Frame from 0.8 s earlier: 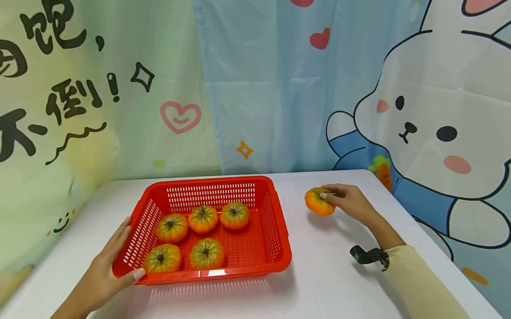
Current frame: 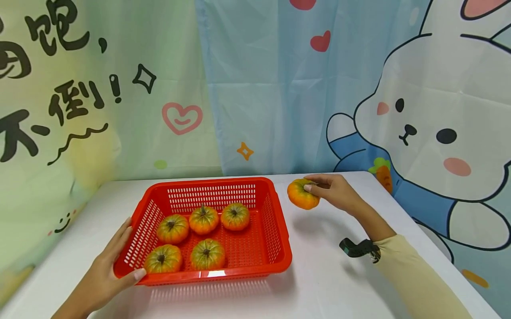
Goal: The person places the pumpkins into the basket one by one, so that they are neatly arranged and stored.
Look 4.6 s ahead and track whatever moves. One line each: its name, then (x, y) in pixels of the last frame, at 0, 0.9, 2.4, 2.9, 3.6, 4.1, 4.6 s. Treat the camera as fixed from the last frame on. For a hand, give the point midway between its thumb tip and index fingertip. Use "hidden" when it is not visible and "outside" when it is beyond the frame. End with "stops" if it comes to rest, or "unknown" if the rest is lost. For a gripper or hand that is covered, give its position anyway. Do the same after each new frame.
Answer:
small orange-green pumpkin: (303, 194) (272, 196) (237, 222) (233, 234) (236, 247) stops
right hand: (310, 183) (279, 185) (242, 211) (238, 222) (240, 236) (241, 236) (245, 221)

